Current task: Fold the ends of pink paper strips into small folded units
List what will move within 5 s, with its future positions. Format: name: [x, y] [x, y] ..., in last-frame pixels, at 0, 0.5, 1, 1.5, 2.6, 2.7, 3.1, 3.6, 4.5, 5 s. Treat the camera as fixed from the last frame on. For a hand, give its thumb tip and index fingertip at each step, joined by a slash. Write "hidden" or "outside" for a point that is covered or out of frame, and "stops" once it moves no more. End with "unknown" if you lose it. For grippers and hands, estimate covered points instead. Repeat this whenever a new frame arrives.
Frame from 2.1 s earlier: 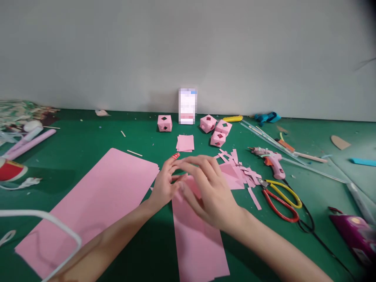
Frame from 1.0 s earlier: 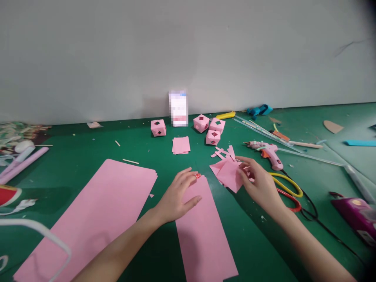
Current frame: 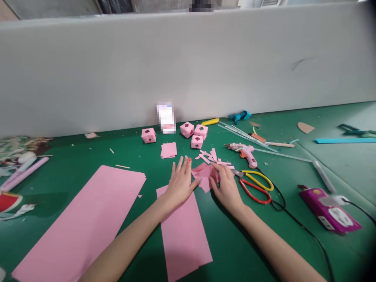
small creased pink paper squares: [204, 175] [207, 178] [204, 180] [204, 181] [203, 174] [203, 175] [203, 180] [207, 180] [205, 183] [188, 180]
left hand: [201, 178]/[193, 160] [204, 179]/[201, 169] [200, 177]/[199, 168] [199, 177]/[202, 176] [198, 173]/[200, 162] [199, 174]/[201, 165] [193, 168]/[204, 165] [197, 168]/[204, 165] [198, 170]/[206, 166] [187, 163]/[191, 163]
right hand: [213, 176]/[210, 163] [210, 182]/[215, 162] [212, 183]/[211, 163] [211, 179]/[204, 169] [207, 177]/[204, 178] [208, 177]/[203, 176] [205, 185]/[203, 183] [204, 184]/[202, 181] [203, 183]/[200, 182] [200, 184]/[196, 185]

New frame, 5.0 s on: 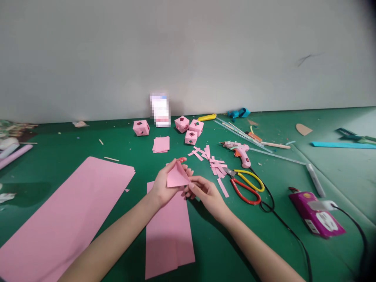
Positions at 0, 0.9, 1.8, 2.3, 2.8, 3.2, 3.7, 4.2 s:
small creased pink paper squares: [177, 177] [179, 181] [186, 177] [187, 176] [198, 165] [201, 168] stops
long pink paper strip: [161, 227] [161, 227] [161, 227] [161, 227] [161, 227] [161, 227] [162, 226] [184, 188]
left hand: [178, 159]/[183, 160] [182, 162]/[186, 161] [187, 165]/[193, 164] [179, 160]/[187, 160] [161, 157]/[164, 152] [155, 152]/[154, 150] [153, 151]/[154, 149] [176, 153]/[177, 151]
right hand: [189, 183]/[185, 182] [187, 187]/[190, 184] [194, 179]/[195, 187] [199, 174]/[201, 184] [208, 168]/[209, 164] [208, 171]/[206, 166] [163, 220]/[165, 187] [194, 184]/[196, 163]

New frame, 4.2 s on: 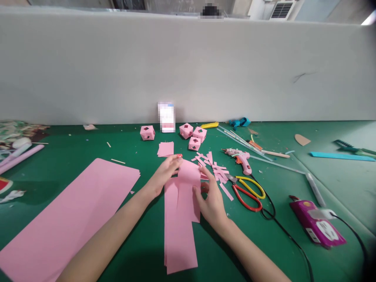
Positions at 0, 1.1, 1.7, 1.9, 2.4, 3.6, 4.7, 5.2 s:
long pink paper strip: [189, 191] [182, 207] [184, 211] [182, 203] [182, 208] [173, 200] [172, 206] [173, 208]
left hand: [181, 157]/[182, 156] [194, 173]/[187, 158] [180, 178]/[177, 172] [173, 175]/[171, 169] [176, 177]/[171, 167] [173, 177]/[167, 171] [175, 181]/[167, 173] [176, 183]/[169, 174]
right hand: [197, 188]/[200, 168] [191, 186]/[194, 193] [187, 182]/[187, 180] [186, 179]/[183, 170] [186, 177]/[187, 169] [177, 175]/[180, 173] [177, 172]/[180, 180] [179, 170]/[182, 178]

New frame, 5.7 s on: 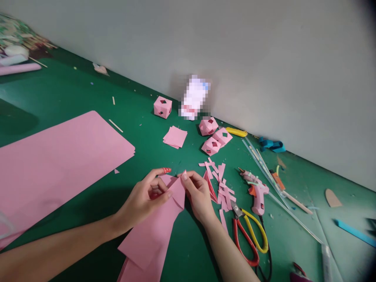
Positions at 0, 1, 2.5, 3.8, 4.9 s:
left hand: [173, 190]/[169, 172] [173, 192]/[170, 175] [174, 195]/[173, 179] [174, 192]/[172, 176] [171, 187]/[167, 171]
right hand: [183, 174]/[180, 180] [186, 173]/[183, 178] [186, 176]/[188, 182] [185, 173]/[187, 186] [182, 176]/[185, 190]

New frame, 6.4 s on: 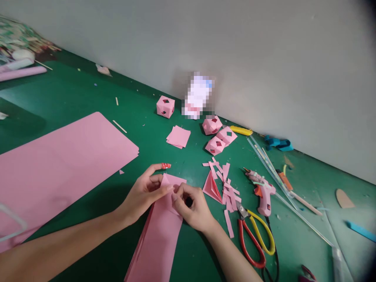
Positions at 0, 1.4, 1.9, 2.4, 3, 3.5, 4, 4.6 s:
long pink paper strip: [162, 232] [164, 224] [160, 219] [158, 220] [161, 222] [160, 231] [160, 238] [164, 243]

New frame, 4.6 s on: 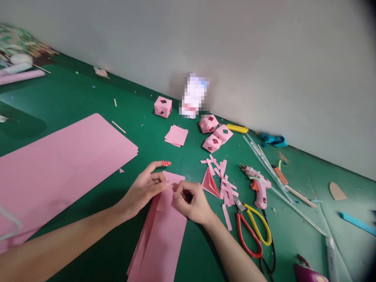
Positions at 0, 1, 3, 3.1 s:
long pink paper strip: [164, 236] [168, 236] [163, 224] [162, 223]
left hand: [172, 179]/[169, 164] [170, 180]/[170, 165] [169, 181]/[170, 177] [169, 180]/[167, 171]
right hand: [174, 198]/[179, 202] [172, 199]/[176, 202] [208, 205]/[210, 179] [187, 207]/[192, 174]

